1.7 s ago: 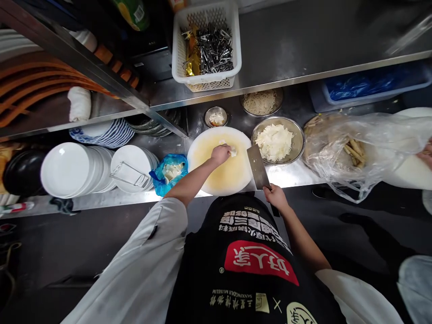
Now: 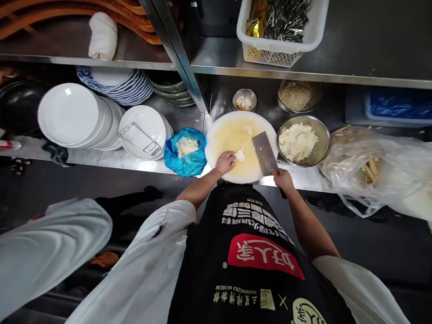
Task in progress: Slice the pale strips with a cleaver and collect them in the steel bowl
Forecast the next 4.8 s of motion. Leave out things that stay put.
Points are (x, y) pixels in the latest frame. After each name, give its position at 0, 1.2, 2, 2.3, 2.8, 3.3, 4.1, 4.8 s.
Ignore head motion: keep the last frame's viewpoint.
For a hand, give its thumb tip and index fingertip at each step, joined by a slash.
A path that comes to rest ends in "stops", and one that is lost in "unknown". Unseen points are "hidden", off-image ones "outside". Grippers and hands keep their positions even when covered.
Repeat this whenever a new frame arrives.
steel cleaver with black handle: (265, 155) (246, 163) (260, 159) (247, 163) (261, 156) (257, 159) (253, 164) (247, 167)
short pale strip: (240, 156) (232, 156) (236, 154) (232, 154) (239, 157) (230, 153) stops
left hand: (234, 163)/(237, 160) (229, 158)/(230, 157) (229, 159)/(231, 159) (229, 159)/(232, 158) (237, 160)/(237, 153) (233, 162)/(236, 162) (226, 160)/(231, 160) (222, 164)/(227, 161)
right hand: (274, 171)/(275, 178) (256, 180)/(258, 186) (266, 177)/(266, 183) (256, 178)/(257, 184) (268, 173)/(268, 180) (266, 175)/(268, 182) (263, 183)/(263, 184) (259, 185)/(260, 184)

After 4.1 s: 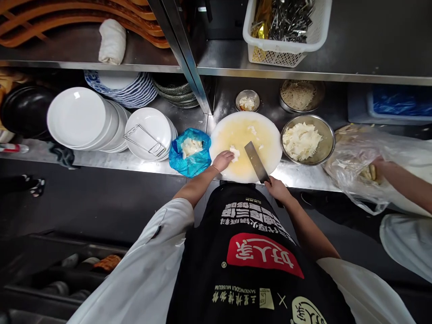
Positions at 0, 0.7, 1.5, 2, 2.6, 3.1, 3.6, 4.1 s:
steel cleaver with black handle: (257, 163) (251, 166) (244, 168) (240, 172) (244, 157) (255, 164) (286, 155) (286, 173)
short pale strip: (234, 154) (233, 155) (230, 156) (231, 155) (230, 157) (239, 155) (286, 142) hidden
left hand: (230, 160)/(235, 160) (226, 164)/(230, 161) (224, 165)/(228, 163) (221, 166)/(224, 165) (224, 169)/(225, 164) (242, 154)/(239, 146) (288, 141)/(291, 134) (226, 144)/(228, 142)
right hand: (267, 181)/(267, 182) (264, 183)/(264, 183) (259, 188)/(260, 188) (256, 189)/(257, 191) (256, 178)/(257, 176) (263, 182)/(265, 188) (280, 171)/(280, 177) (292, 199)/(290, 186)

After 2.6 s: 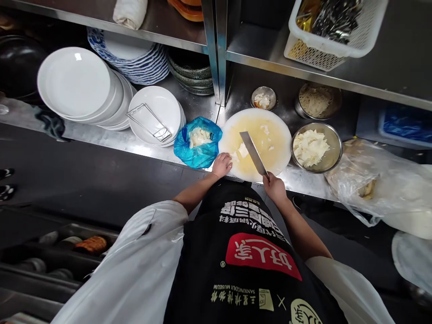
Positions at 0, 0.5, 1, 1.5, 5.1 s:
steel cleaver with black handle: (254, 155) (265, 163) (298, 158) (294, 176) (272, 162)
short pale strip: (239, 153) (248, 152) (300, 146) hidden hidden
left hand: (231, 163)/(232, 159) (252, 152)/(250, 143) (302, 145)/(305, 139) (239, 138)/(240, 137) (208, 118)/(204, 121)
right hand: (264, 177)/(265, 176) (270, 182)/(272, 188) (290, 173)/(289, 180) (298, 202)/(296, 190) (271, 185)/(271, 175)

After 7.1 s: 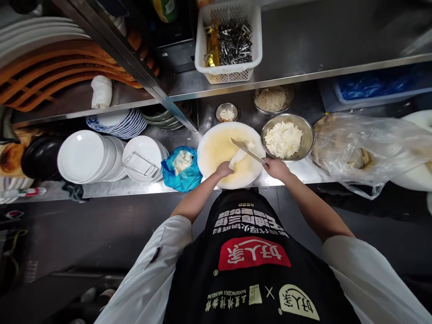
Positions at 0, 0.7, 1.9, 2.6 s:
steel cleaver with black handle: (248, 151) (242, 143) (254, 153) (239, 158)
long pale strip: (237, 158) hidden (234, 153) (233, 149)
right hand: (264, 165)/(263, 162) (256, 158)/(257, 159) (265, 171)/(265, 170) (252, 166)/(255, 171)

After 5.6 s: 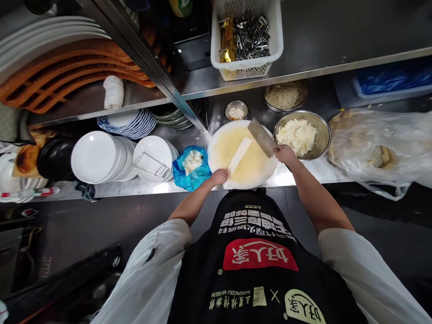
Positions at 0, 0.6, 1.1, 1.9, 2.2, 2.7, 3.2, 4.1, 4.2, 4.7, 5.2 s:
steel cleaver with black handle: (263, 139) (267, 155) (269, 161) (241, 146) (242, 147) (246, 155) (250, 165) (250, 182) (252, 182) (254, 188) (245, 175)
long pale strip: (240, 155) (237, 123) (235, 139) (232, 157) stops
left hand: (226, 178)/(228, 180) (224, 108)/(224, 108) (234, 130)/(236, 127) (240, 187)/(243, 185) (240, 187)/(243, 186) (240, 189)/(242, 189) stops
right hand: (274, 150)/(276, 154) (277, 171)/(277, 176) (276, 176)/(277, 180) (258, 159)/(258, 160) (260, 162)/(260, 162) (263, 170)/(264, 170) (266, 179)/(267, 179) (275, 197)/(276, 198) (275, 199)/(276, 200) (279, 205)/(281, 206) (269, 191)/(268, 189)

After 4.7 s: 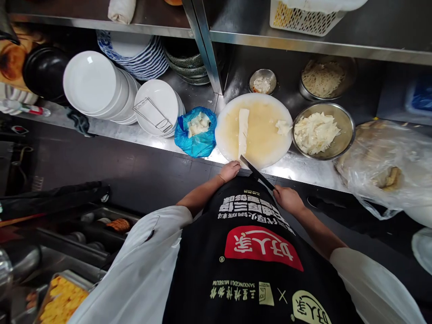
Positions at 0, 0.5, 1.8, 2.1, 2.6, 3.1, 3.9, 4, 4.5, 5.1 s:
steel cleaver with black handle: (253, 169) (248, 153) (253, 124) (254, 120) (266, 147) (243, 144) (348, 137) (336, 140) (291, 148) (289, 147)
crumpled pale piece: (283, 128) (283, 128) (283, 128) (283, 128) (283, 128) (283, 128) (283, 127) (281, 126) (268, 130) (267, 131)
left hand: (238, 169)/(241, 169) (238, 168)/(241, 167) (237, 158)/(240, 155) (235, 150)/(237, 147) (250, 117)/(250, 114) (248, 145)/(245, 136) (281, 131)/(288, 125) (280, 128)/(287, 126) (263, 129)/(269, 130) (268, 130)/(268, 132)
right hand: (273, 191)/(273, 193) (268, 175)/(267, 173) (269, 138)/(269, 141) (270, 136)/(271, 139) (268, 164)/(273, 172) (248, 163)/(252, 168) (339, 163)/(335, 165) (329, 164)/(323, 168) (294, 169)/(292, 173) (291, 168)/(289, 171)

